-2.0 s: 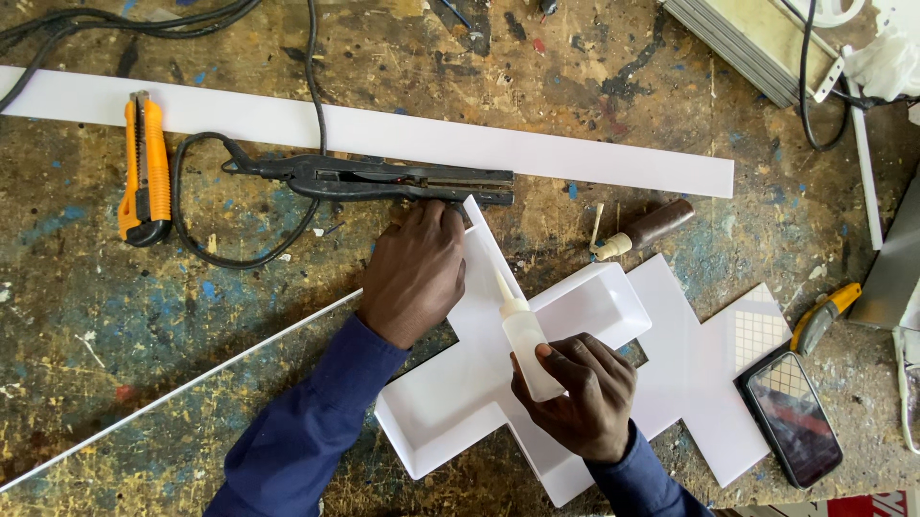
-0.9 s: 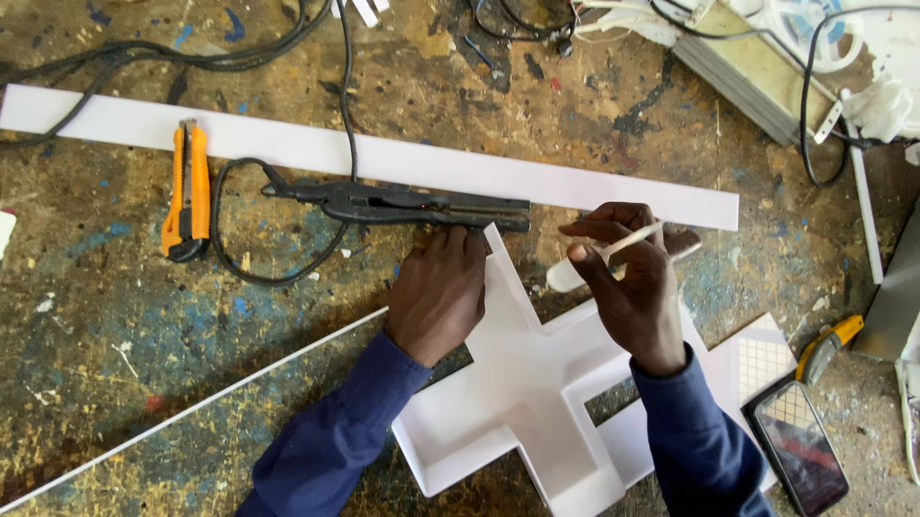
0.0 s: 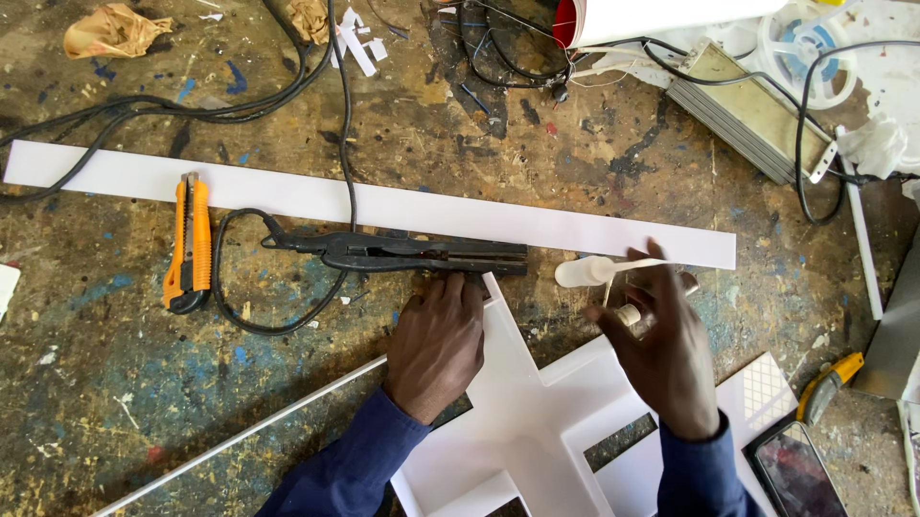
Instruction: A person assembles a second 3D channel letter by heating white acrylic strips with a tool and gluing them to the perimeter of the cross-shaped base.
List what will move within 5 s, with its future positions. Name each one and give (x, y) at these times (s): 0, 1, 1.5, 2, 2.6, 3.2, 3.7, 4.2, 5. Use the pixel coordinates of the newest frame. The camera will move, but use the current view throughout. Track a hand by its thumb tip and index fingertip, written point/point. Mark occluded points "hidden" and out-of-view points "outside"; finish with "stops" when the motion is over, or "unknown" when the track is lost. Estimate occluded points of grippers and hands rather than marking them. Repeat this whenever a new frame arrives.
translucent glue bottle with long nozzle: (586, 271) (586, 271) (586, 271) (586, 271) (586, 271) (586, 271) (602, 353) (606, 404) (566, 408)
long narrow white acrylic strip: (252, 431) (283, 409) (280, 405) (286, 409) (257, 418) (218, 453) (206, 453) (215, 442) (213, 454)
left hand: (466, 319)/(469, 307) (463, 308)/(470, 304) (464, 315)/(471, 303) (437, 348)/(435, 326) (437, 335)/(441, 320) (455, 331)/(443, 297) (452, 327)/(443, 290) (437, 328)/(439, 293) (434, 330)/(439, 292)
right hand: (593, 309)/(644, 246) (511, 300)/(507, 294) (497, 305)/(492, 306) (496, 306)/(492, 304) (498, 304)/(489, 305) (585, 305)/(635, 282) (584, 385)/(620, 308) (595, 420)/(609, 392) (545, 421)/(573, 402)

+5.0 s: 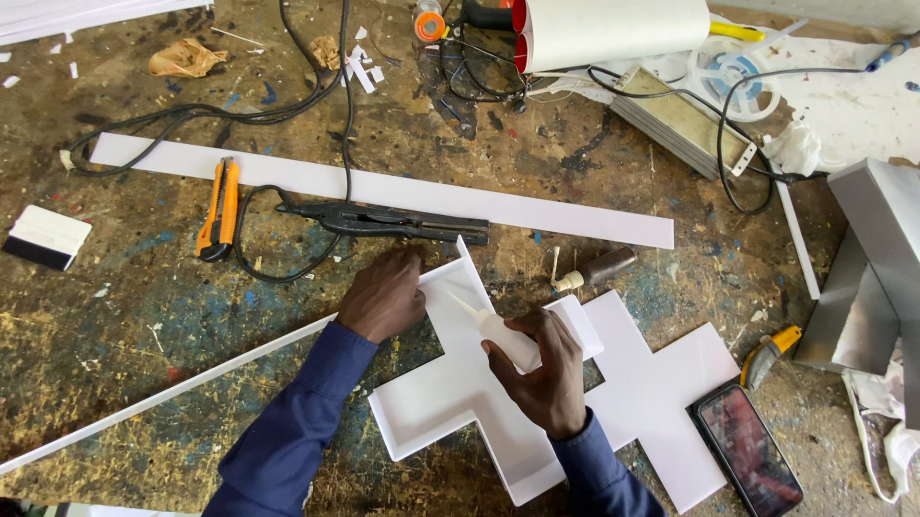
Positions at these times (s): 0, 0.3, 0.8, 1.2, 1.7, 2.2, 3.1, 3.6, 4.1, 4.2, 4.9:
translucent glue bottle with long nozzle: (510, 342) (508, 341) (503, 343) (512, 341) (514, 342) (526, 339) (520, 240) stops
small brown bottle with applicator stick: (601, 267) (601, 267) (601, 267) (601, 267) (601, 267) (601, 267) (601, 267) (601, 264) (502, 292) (490, 291) (535, 283)
left hand: (410, 290)/(417, 261) (409, 291)/(413, 274) (409, 290)/(414, 269) (404, 290)/(407, 288) (406, 289)/(402, 289) (407, 288)/(406, 286) (423, 287)/(421, 267) (423, 289)/(419, 267) (428, 285)/(425, 257) stops
right hand: (488, 343)/(510, 327) (486, 341)/(506, 327) (480, 345)/(501, 331) (490, 339)/(513, 330) (495, 339)/(517, 329) (506, 338)/(527, 326) (519, 263)/(531, 215) (588, 274)/(568, 247) (465, 286)/(481, 308) (457, 280)/(472, 306) (521, 267)/(531, 297)

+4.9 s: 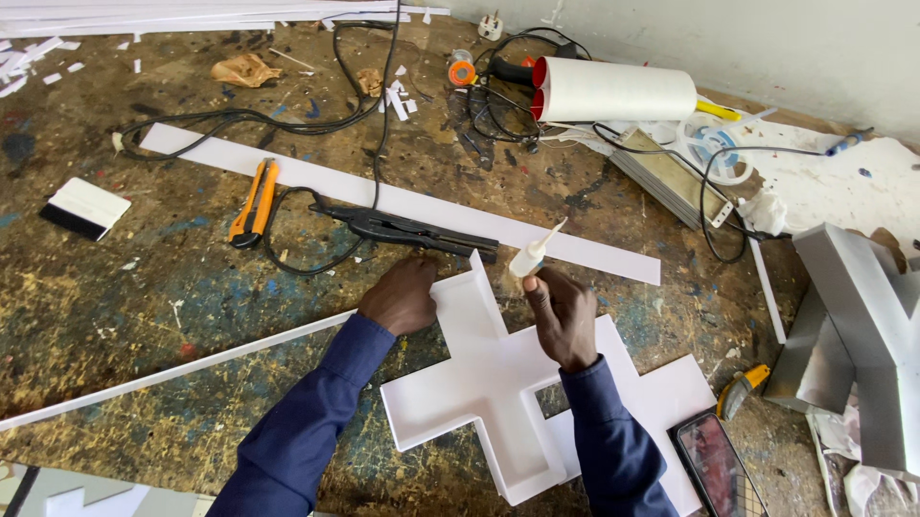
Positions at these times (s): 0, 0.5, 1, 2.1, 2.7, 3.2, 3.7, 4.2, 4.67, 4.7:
small brown bottle with applicator stick: (539, 300) (563, 300) (575, 316) stops
white cross-shaped channel letter with raised walls: (489, 376) (489, 376) (489, 376) (489, 376) (489, 376) (489, 376) (479, 395) (482, 403) stops
long narrow white acrylic strip: (230, 353) (234, 352) (238, 351) (244, 347) (236, 350) (219, 350) (230, 336) (244, 340) (254, 337) (254, 337)
left hand: (434, 291)/(436, 270) (431, 291)/(433, 268) (435, 291)/(439, 264) (433, 291)/(437, 268) (437, 293)/(438, 266) (435, 292)/(435, 269) (432, 292)/(443, 266) (427, 308)/(438, 289) stops
right hand: (533, 275)/(537, 306) (561, 284)/(558, 293) (486, 287)/(466, 282) (490, 282)/(471, 273) (483, 286)/(468, 272) (503, 334)/(496, 313) (498, 352)/(495, 328) (492, 328)/(491, 301) stops

